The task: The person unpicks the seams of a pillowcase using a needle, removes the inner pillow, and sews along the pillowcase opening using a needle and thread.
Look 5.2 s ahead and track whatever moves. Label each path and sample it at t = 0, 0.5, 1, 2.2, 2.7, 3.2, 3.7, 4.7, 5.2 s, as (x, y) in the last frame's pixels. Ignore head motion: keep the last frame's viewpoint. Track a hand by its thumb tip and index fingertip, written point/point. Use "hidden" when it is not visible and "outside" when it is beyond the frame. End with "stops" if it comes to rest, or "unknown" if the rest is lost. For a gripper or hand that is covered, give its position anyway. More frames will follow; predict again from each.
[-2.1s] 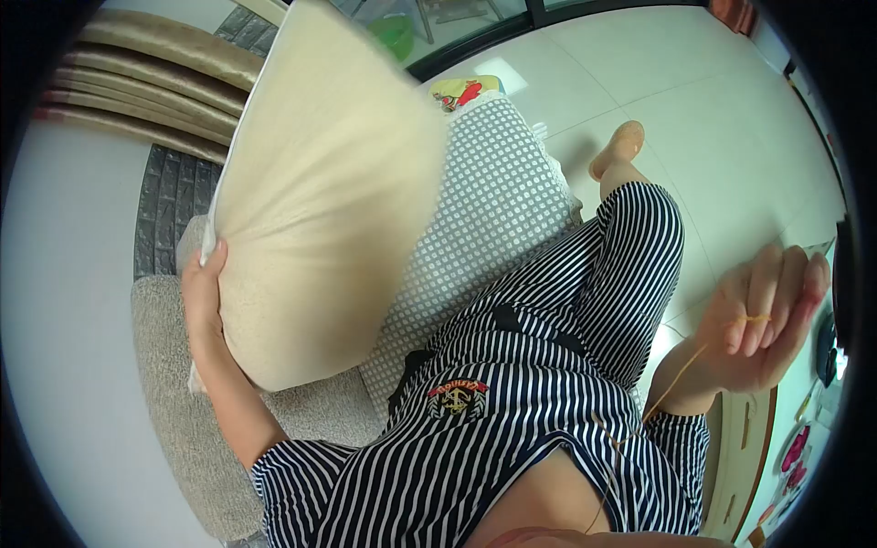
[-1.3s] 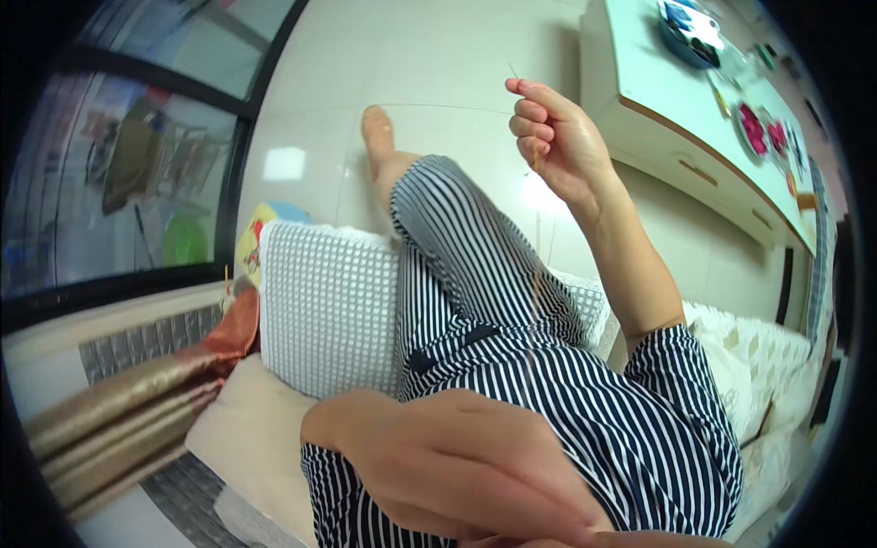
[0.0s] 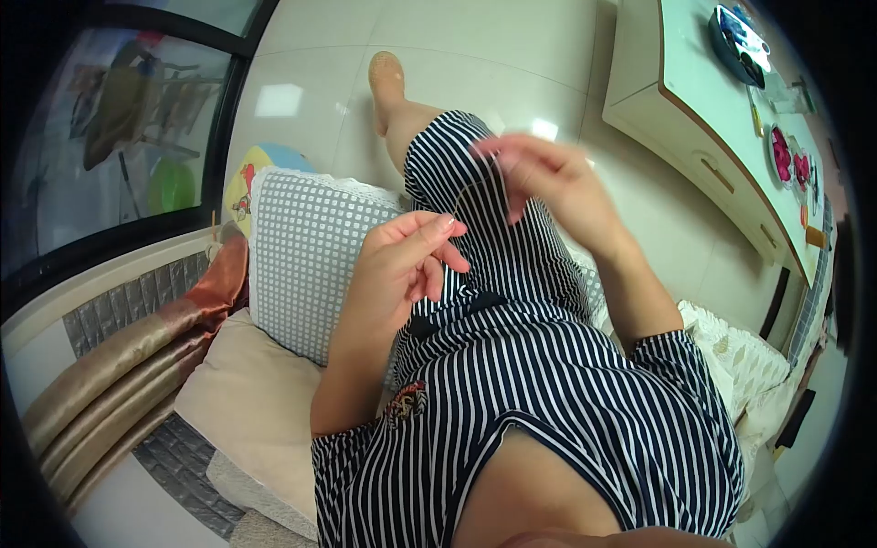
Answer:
cream floral pillow with zippered case: (713, 367) (713, 367) (713, 367) (713, 367) (713, 367) (713, 367) (713, 367) (694, 387) (773, 443)
sewing needle with yellow thread: (493, 158) (486, 173) (487, 162) (488, 165) (496, 169) (524, 147) (607, 199) hidden hidden
left hand: (440, 218)/(457, 232) (431, 206)/(460, 223) (437, 220)/(458, 225) (442, 212)/(425, 217) (458, 230)/(442, 242) (458, 240)/(438, 239) (481, 218)/(482, 200) (460, 212)/(470, 199) (435, 246)/(443, 228)
right hand: (502, 154)/(477, 152) (474, 201)/(474, 204) (470, 199)/(471, 202) (477, 204)/(473, 195) (484, 210)/(481, 205) (508, 188)/(508, 186) (604, 201)/(605, 167) (798, 350)/(800, 333) unknown

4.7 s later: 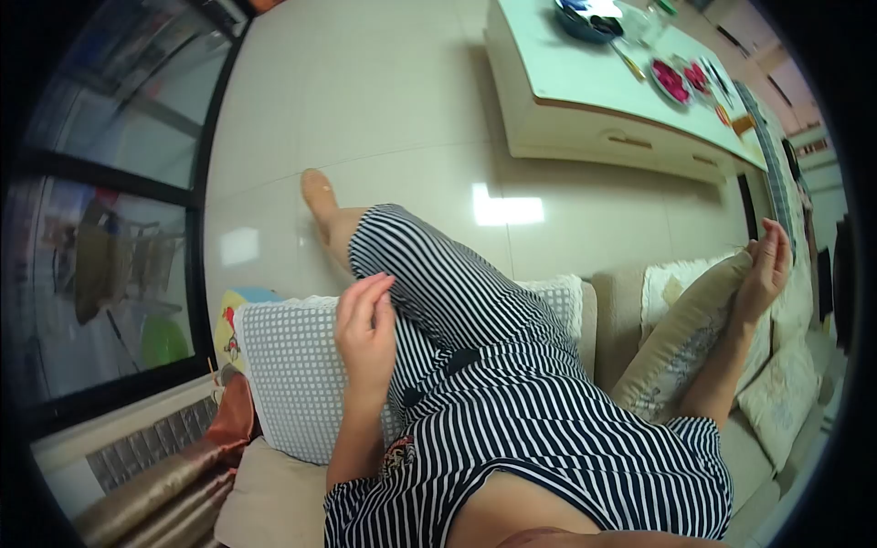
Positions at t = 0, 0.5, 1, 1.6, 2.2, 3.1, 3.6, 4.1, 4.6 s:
cream floral pillow with zippered case: (685, 340) (605, 379) (222, 474) (275, 446) (309, 406) (320, 429) (325, 333) (331, 336) (337, 337)
sewing needle with yellow thread: hidden hidden hidden hidden hidden hidden (232, 404) (263, 348) (370, 313)
loose white thread: hidden hidden (195, 353) (249, 386) (132, 486) hidden hidden (320, 335) (411, 302)
left hand: (383, 296)/(387, 281) (363, 332)/(361, 315) (305, 427)/(274, 436) (260, 459)/(242, 459) unknown

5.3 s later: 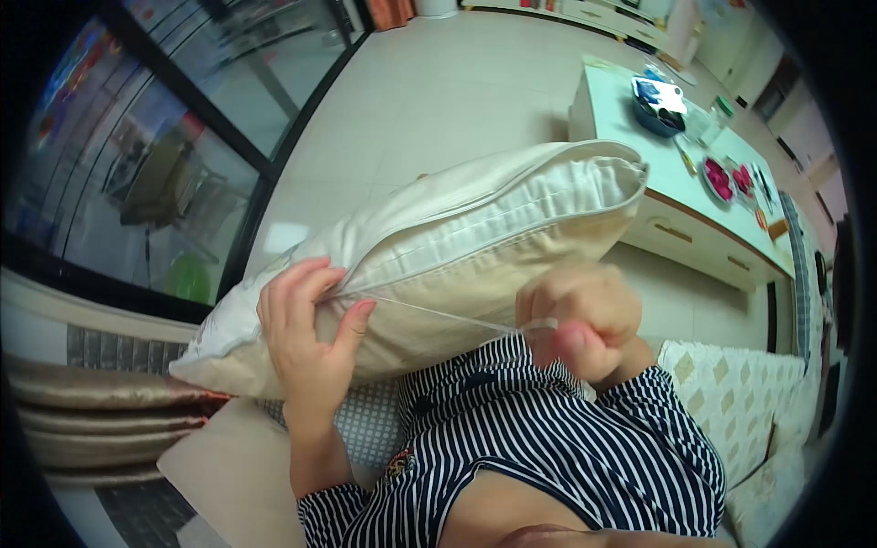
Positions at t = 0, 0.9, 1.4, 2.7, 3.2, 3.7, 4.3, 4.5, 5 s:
cream floral pillow with zippered case: (432, 274) (479, 261) (508, 265) (490, 289) (410, 294) (370, 277) (289, 228) (284, 234) (399, 301)
sewing needle with yellow thread: hidden hidden hidden hidden hidden hidden (471, 58) (485, 101) hidden
left hand: (359, 294)/(335, 275) (484, 259)/(506, 214) (571, 280)/(609, 199) (475, 313)/(471, 259) (288, 329)/(279, 328) (233, 318)/(222, 320) (168, 231)/(177, 231) (178, 178)/(195, 171) (339, 245)/(337, 248)
right hand: (546, 332)/(551, 356) (630, 151)/(648, 161) (645, 182)/(642, 195) (629, 214)/(645, 219) (625, 174)/(629, 176) (564, 49)/(564, 48) (444, 112)/(440, 108) (456, 183)/(449, 173) (662, 165)/(585, 131)

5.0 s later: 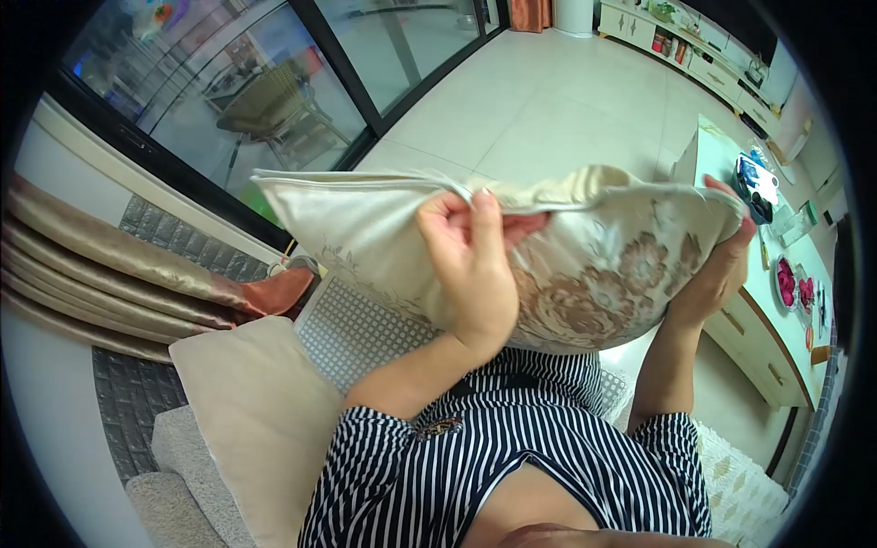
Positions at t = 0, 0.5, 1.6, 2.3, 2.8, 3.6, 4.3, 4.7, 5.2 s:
cream floral pillow with zippered case: (514, 260) (485, 249) (485, 240) (481, 233) (494, 248) (480, 296) (505, 289) stops
sewing needle with yellow thread: hidden hidden (625, 237) (618, 218) (615, 218) (610, 220) (613, 216) (609, 211) (594, 202)
left hand: (481, 192)/(473, 195) (558, 250)/(543, 252) (433, 258)/(436, 239) (431, 254)/(440, 240) (417, 279)/(423, 259) (401, 316)/(414, 284) (464, 303)/(455, 279) (466, 297)/(466, 271) (479, 292)/(480, 266)
right hand: (750, 226)/(698, 179) (589, 243)/(597, 207) (571, 256)/(573, 238) (568, 241)/(569, 219) (601, 252)/(606, 233) (566, 269)/(569, 252) (566, 270)/(570, 251) (561, 268)/(566, 249) (556, 255)/(558, 234)

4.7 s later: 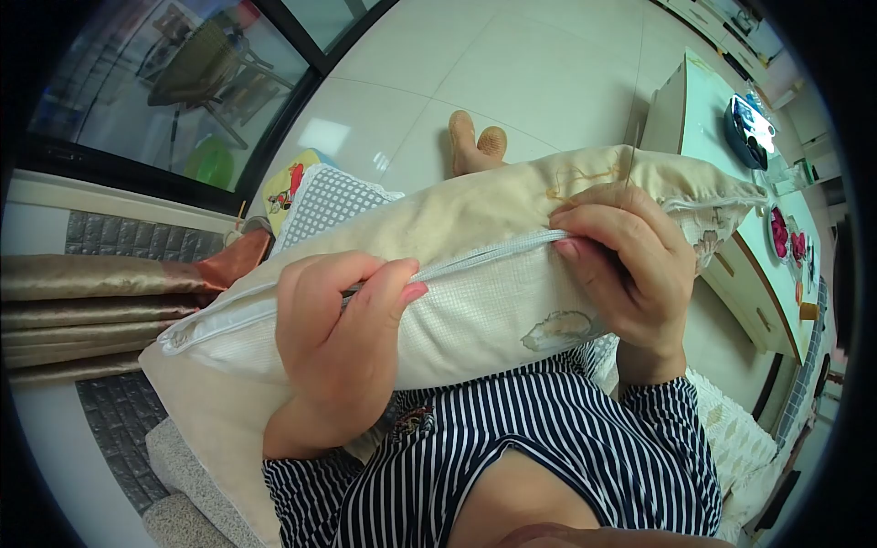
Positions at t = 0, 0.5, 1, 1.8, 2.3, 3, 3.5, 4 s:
cream floral pillow with zippered case: (473, 274) (473, 265) (469, 258) (463, 263) (468, 263) (469, 258) (463, 256) (459, 254)
sewing needle with yellow thread: (632, 162) (608, 145) hidden hidden (543, 231) (483, 245) (486, 248) (475, 242)
left hand: (422, 290)/(414, 260) (440, 276)/(437, 241) (435, 255)/(428, 229) (437, 259)/(429, 237) (439, 257)/(429, 237) (441, 256)/(420, 238) (441, 259)/(421, 242) (446, 258)/(430, 241)
right hand: (558, 241)/(567, 218) (549, 220)/(554, 194) (651, 210)/(636, 155) (567, 318)/(494, 249) (580, 255)/(573, 227) (541, 273)/(519, 244) (540, 272)/(520, 244) (521, 262)/(506, 229)

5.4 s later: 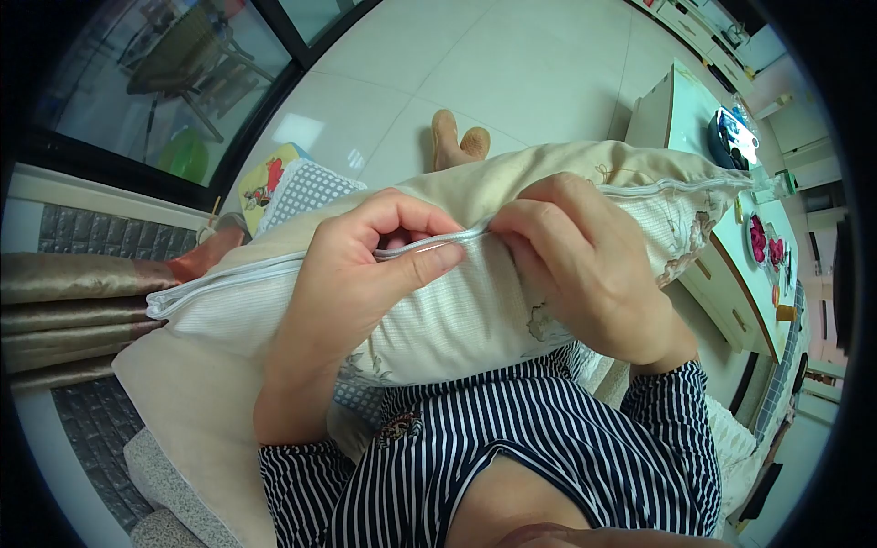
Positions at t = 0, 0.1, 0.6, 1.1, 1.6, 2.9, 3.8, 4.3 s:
cream floral pillow with zippered case: (459, 267) (457, 267) (448, 271) (454, 273) (462, 266) (455, 268) (442, 264) (429, 266)
sewing needle with yellow thread: (485, 230) (475, 233) (437, 236) (646, 238) (793, 254) (474, 251) (469, 234) (452, 226)
left hand: (455, 255)/(450, 235) (453, 255)/(448, 234) (426, 247)/(424, 228) (425, 262)/(416, 247) (423, 248)/(413, 240) (427, 256)/(409, 244) (408, 252)/(392, 235) (399, 253)/(411, 242)
right hand: (520, 234)/(512, 212) (503, 242)/(495, 223) (470, 250)/(453, 239) (752, 280)/(735, 229) (777, 267)/(771, 231) (517, 268)/(507, 252) (499, 250)/(485, 231) (480, 232)/(472, 217)

